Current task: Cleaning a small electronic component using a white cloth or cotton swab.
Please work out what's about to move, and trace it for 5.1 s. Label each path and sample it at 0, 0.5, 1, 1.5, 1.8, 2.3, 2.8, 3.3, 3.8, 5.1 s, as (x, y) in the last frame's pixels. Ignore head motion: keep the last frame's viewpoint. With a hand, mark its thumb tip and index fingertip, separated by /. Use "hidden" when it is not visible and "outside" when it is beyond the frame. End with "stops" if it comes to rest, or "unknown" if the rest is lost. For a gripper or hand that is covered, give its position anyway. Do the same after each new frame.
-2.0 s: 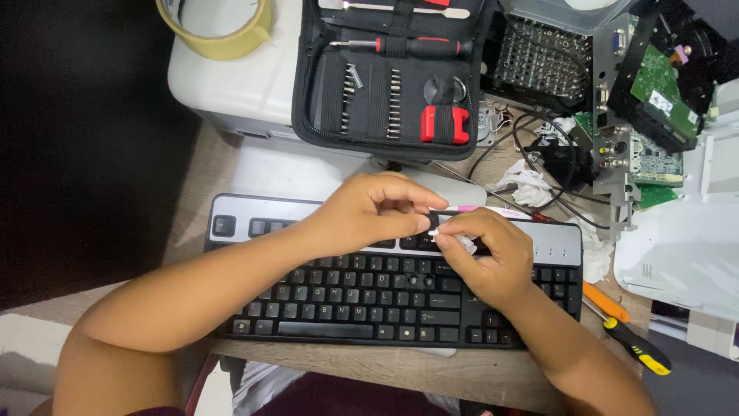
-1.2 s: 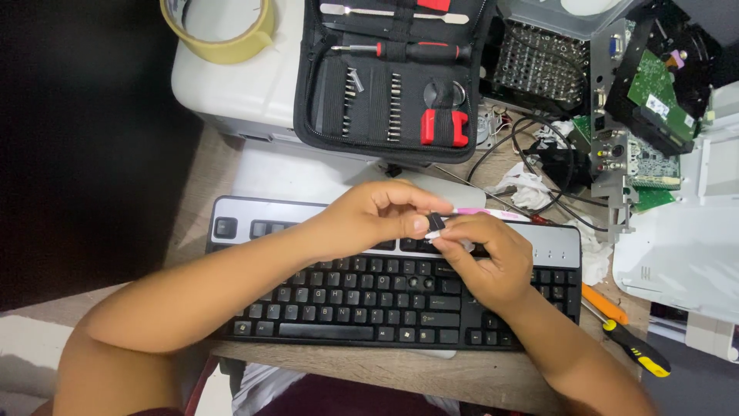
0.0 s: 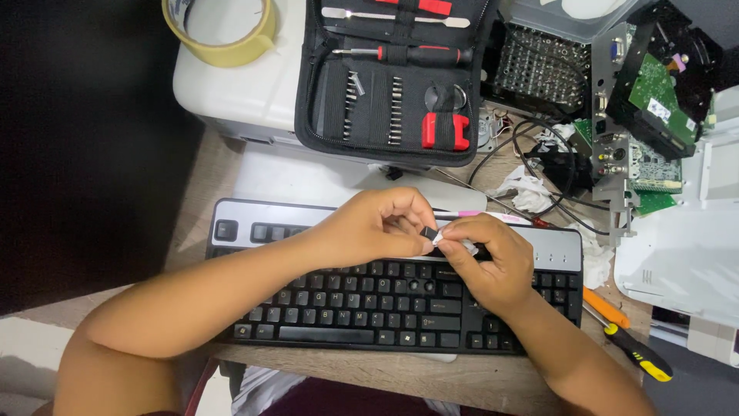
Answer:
left hand: (426, 248)/(431, 230) (427, 243)/(430, 220) (428, 248)/(431, 226) (427, 256)/(427, 238) (425, 245)/(426, 226) (424, 249)/(429, 228) (427, 233)/(429, 214) (424, 248)/(429, 230) (422, 239)/(425, 218) (418, 241)/(421, 219)

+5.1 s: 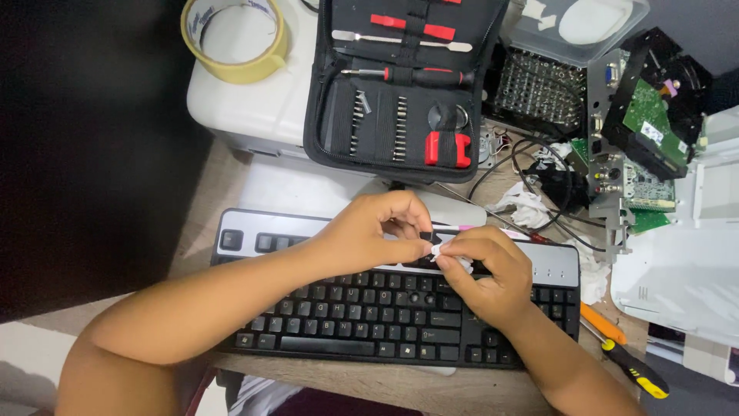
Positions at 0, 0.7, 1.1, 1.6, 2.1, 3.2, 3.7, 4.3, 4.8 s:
small wad of white tissue: (450, 257) (447, 255) (459, 250) (456, 252) (454, 248) (449, 245) (447, 253) (464, 238) (445, 253)
left hand: (424, 251)/(426, 230) (424, 262)/(428, 244) (430, 245)/(433, 228) (430, 245)/(431, 228) (430, 243)/(431, 227) (430, 239)/(439, 221) (431, 255)/(437, 238) (430, 240)/(442, 223) (434, 275)/(435, 244)
right hand: (443, 254)/(445, 248) (443, 252)/(442, 245) (459, 244)/(461, 238) (461, 245)/(447, 236) (464, 245)/(449, 236) (448, 251)/(449, 231) (444, 251)/(451, 240) (460, 239)/(476, 222) (445, 254)/(448, 251)

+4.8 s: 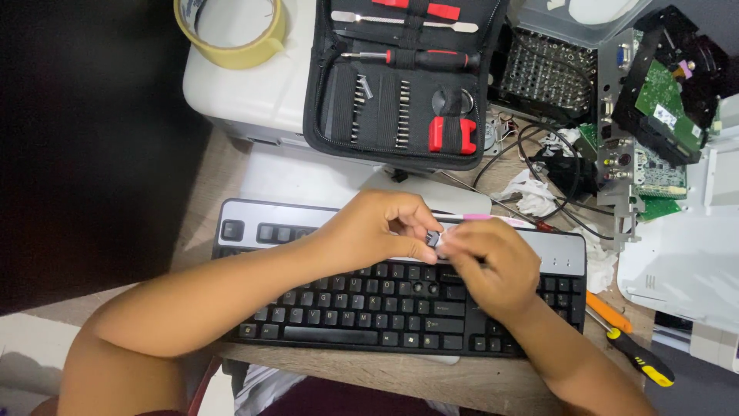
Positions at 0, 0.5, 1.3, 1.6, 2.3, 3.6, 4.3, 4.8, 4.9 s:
black keycap: (433, 239) (427, 240) (434, 229) (430, 226) (432, 229) (431, 226) (430, 224) (432, 218) (433, 219)
small wad of white tissue: (445, 242) (435, 244) (460, 226) (466, 230) (458, 241) (453, 227) (445, 236) (451, 232) (451, 233)
left hand: (434, 264)/(434, 233) (432, 266)/(426, 235) (434, 248)/(436, 219) (431, 249)/(433, 214) (428, 249)/(432, 221) (427, 247)/(434, 218) (426, 245)/(434, 219) (425, 234)/(439, 211) (427, 236)/(440, 208)
right hand: (445, 242)/(448, 239) (442, 248)/(438, 249) (465, 226)/(465, 221) (455, 236)/(470, 223) (463, 238)/(454, 225) (446, 237)/(459, 212) (444, 239)/(443, 225) (462, 227)/(455, 219) (463, 230)/(455, 221)

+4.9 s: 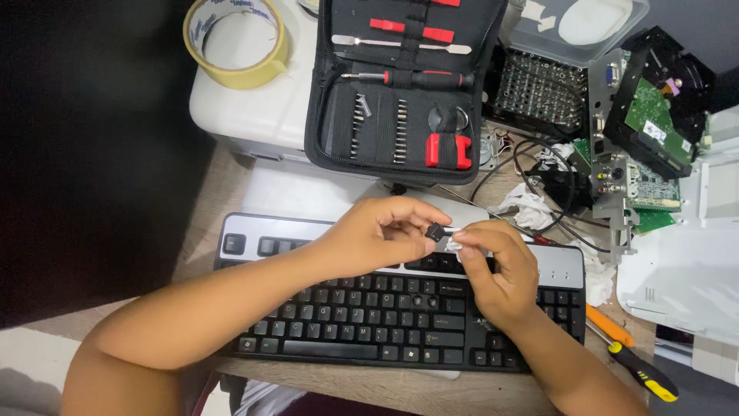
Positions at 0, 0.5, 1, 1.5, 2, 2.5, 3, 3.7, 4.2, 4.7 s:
black keycap: (435, 232) (435, 247) (436, 243) (436, 242) (436, 242) (433, 249) (433, 246) (435, 250) (436, 250) (437, 245)
left hand: (430, 249)/(443, 222) (434, 269)/(441, 242) (435, 265)/(442, 235) (434, 263)/(443, 234) (431, 261)/(439, 231) (430, 268)/(435, 242) stops
right hand: (465, 243)/(457, 235) (446, 251)/(447, 243) (443, 251)/(445, 242) (444, 249)/(445, 242) (441, 253)/(444, 248) (447, 250)/(452, 244) stops

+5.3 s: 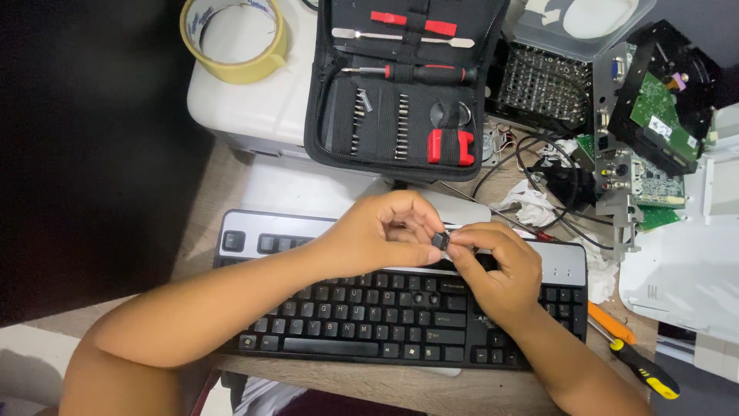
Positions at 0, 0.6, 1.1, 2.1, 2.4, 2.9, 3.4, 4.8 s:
black keycap: (440, 240) (434, 245) (433, 247) (432, 256) (436, 236) (432, 247) (430, 246) (433, 240)
left hand: (435, 258)/(439, 228) (430, 263)/(434, 234) (434, 268)/(439, 233) (432, 273)/(443, 238) (435, 253)/(441, 225) (435, 268)/(438, 237) (432, 268)/(428, 240) (437, 262)/(444, 231)
right hand: (452, 242)/(453, 236) (452, 245)/(453, 237) (445, 253)/(447, 245) (447, 251)/(448, 245) (448, 248)/(449, 243) (449, 251)/(451, 245) (441, 255)/(443, 250) (452, 248)/(452, 242)

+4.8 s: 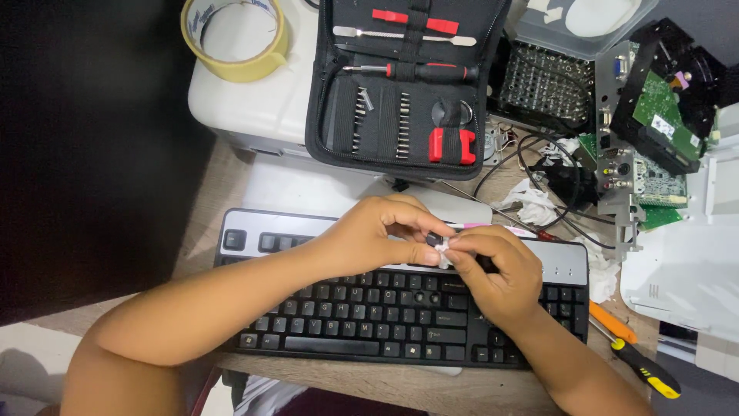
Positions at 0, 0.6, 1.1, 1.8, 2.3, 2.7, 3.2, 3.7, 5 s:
black keycap: (434, 239) (431, 254) (432, 260) (434, 247) (436, 247) (439, 242) (437, 249) (435, 251) (440, 244)
left hand: (438, 262)/(445, 231) (436, 276)/(435, 242) (437, 283)/(437, 251) (437, 272)/(434, 239) (434, 267)/(433, 237) (434, 260)/(434, 232) (437, 270)/(435, 241) (438, 270)/(436, 244) (437, 256)/(440, 235)

